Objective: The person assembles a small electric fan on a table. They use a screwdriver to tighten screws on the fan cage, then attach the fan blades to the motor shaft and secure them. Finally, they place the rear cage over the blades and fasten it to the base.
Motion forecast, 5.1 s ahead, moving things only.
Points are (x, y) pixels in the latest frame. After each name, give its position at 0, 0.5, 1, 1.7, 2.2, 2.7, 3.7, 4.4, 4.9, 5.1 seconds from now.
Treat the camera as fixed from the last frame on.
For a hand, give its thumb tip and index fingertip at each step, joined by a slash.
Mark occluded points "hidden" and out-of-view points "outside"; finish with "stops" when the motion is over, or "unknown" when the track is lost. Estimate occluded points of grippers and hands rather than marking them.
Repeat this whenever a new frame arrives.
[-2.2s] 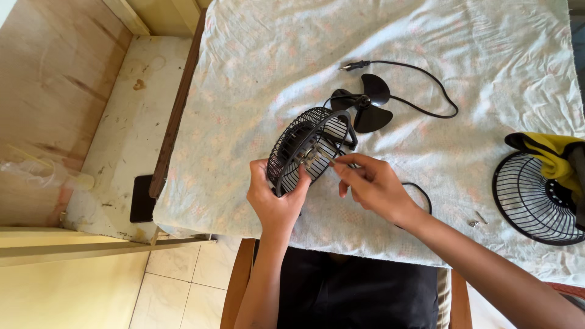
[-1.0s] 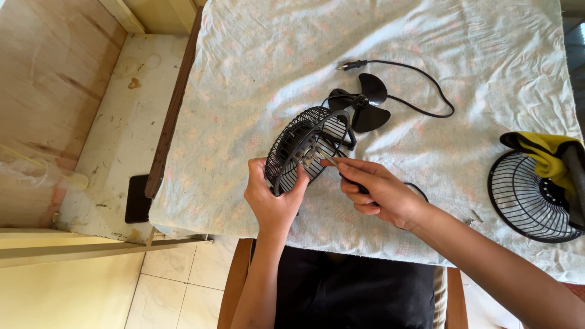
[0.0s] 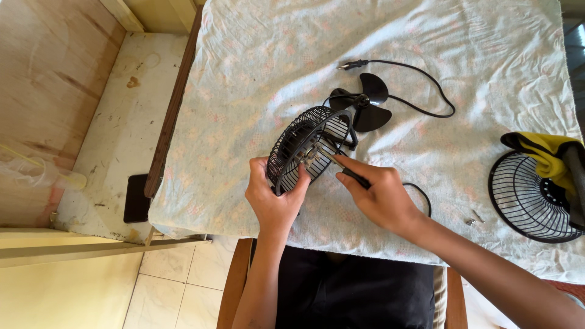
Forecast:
black fan body with wire cage, motor and stand: (305, 148) (307, 148) (306, 151) (317, 145) stops
black-handled screwdriver: (347, 170) (348, 171) (392, 200) (519, 242) (514, 234) (510, 237) (391, 226) (353, 189) (349, 187) (347, 187)
long silver screw: (477, 216) (477, 216) (477, 216) (477, 216) (477, 216) (479, 215) (335, 210) (327, 170) (323, 165) (322, 165)
left hand: (301, 164)/(276, 164) (303, 164)/(279, 162) (307, 174)/(264, 158) (420, 218)/(419, 214) (490, 206)/(495, 198) (497, 206)/(500, 203) (339, 214)/(339, 206) (276, 192)/(285, 144) (280, 191)/(285, 148) (281, 191)/(286, 149)
right hand: (343, 180)/(336, 158) (345, 177)/(330, 169) (391, 210)/(379, 200) (510, 235)/(519, 222) (505, 229)/(516, 210) (506, 223)/(513, 213) (360, 217)/(359, 207) (327, 177)/(327, 167) (324, 177)/(325, 166) (322, 177)/(323, 165)

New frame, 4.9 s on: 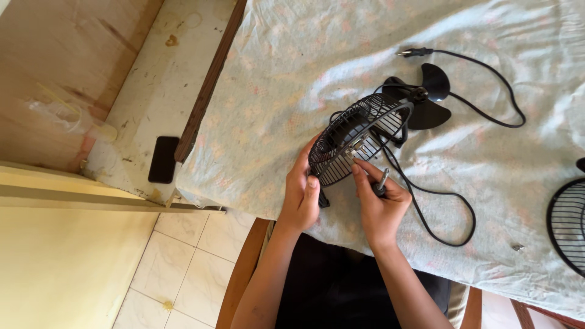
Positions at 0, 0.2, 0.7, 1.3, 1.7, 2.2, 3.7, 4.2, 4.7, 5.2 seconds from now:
black-handled screwdriver: (381, 184) (379, 184) (378, 176) (371, 182) (372, 179) (365, 179) (373, 183) (374, 182) stops
right hand: (355, 169)/(359, 159) (353, 169)/(357, 157) (353, 165)/(356, 154) (353, 165)/(358, 156) (354, 163)/(358, 154) (354, 168)/(358, 153) (368, 185)/(368, 168) (369, 184)/(368, 168) (366, 185)/(368, 166) (369, 190)/(380, 163)

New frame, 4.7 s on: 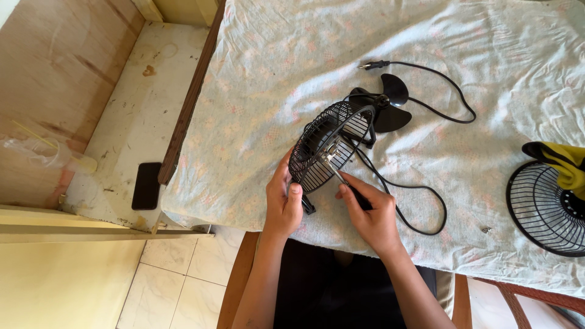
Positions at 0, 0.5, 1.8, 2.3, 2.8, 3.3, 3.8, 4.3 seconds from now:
black-handled screwdriver: (348, 185) (348, 180) (352, 194) (340, 174) (351, 193) (345, 181) (353, 187) (339, 171)
right hand: (342, 188)/(342, 170) (344, 192)/(351, 166) (352, 192)/(334, 185) (348, 191)/(346, 171) (354, 183)/(330, 181) (345, 189)/(334, 173) (347, 196)/(342, 171) (348, 191)/(341, 166)

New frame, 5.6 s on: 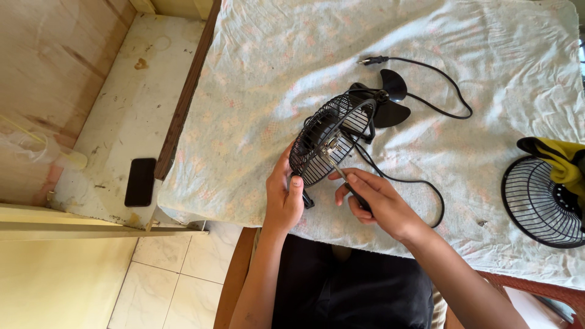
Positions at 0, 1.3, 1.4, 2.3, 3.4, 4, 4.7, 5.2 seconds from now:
black-handled screwdriver: (350, 186) (350, 188) (351, 188) (348, 175) (353, 177) (348, 179) (353, 183) (340, 166)
right hand: (352, 177)/(330, 177) (353, 183)/(333, 171) (357, 176)/(333, 173) (364, 189)/(347, 169) (367, 188)/(347, 163) (351, 177)/(334, 168) (350, 189)/(344, 165) (349, 183)/(341, 160)

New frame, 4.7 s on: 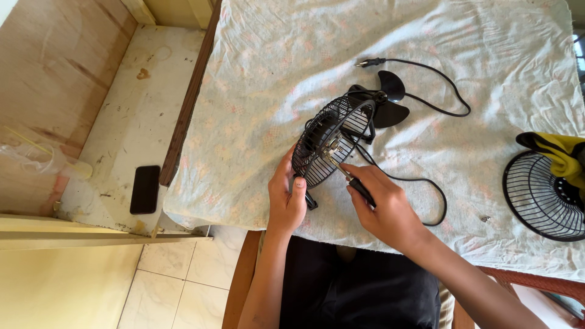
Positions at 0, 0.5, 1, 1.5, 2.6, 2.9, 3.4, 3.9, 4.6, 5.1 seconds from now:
black-handled screwdriver: (353, 182) (339, 165) (353, 178) (355, 179) (351, 181) (350, 181) (344, 172) (354, 185) (354, 175) (352, 184)
right hand: (350, 189)/(343, 165) (349, 183)/(341, 159) (348, 188)/(345, 170) (376, 196)/(346, 168) (342, 189)/(338, 167) (352, 190)/(343, 165) (352, 183)/(342, 162) (357, 178)/(341, 168) (367, 186)/(341, 162) (358, 171)/(335, 169)

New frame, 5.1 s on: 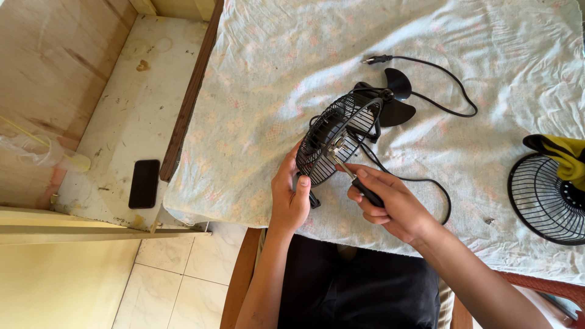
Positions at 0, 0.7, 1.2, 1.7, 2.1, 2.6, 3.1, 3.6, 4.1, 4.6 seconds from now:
black-handled screwdriver: (357, 184) (346, 163) (357, 175) (353, 174) (346, 165) (357, 176) (359, 183) (355, 170) (358, 176) (357, 182)
right hand: (364, 171)/(339, 167) (354, 183)/(350, 159) (348, 179)/(345, 159) (354, 180)/(344, 164) (366, 183)/(356, 165) (352, 179)/(350, 159) (364, 172)/(342, 171) (364, 185)/(351, 162) (353, 185)/(346, 161) (364, 171)/(339, 169)

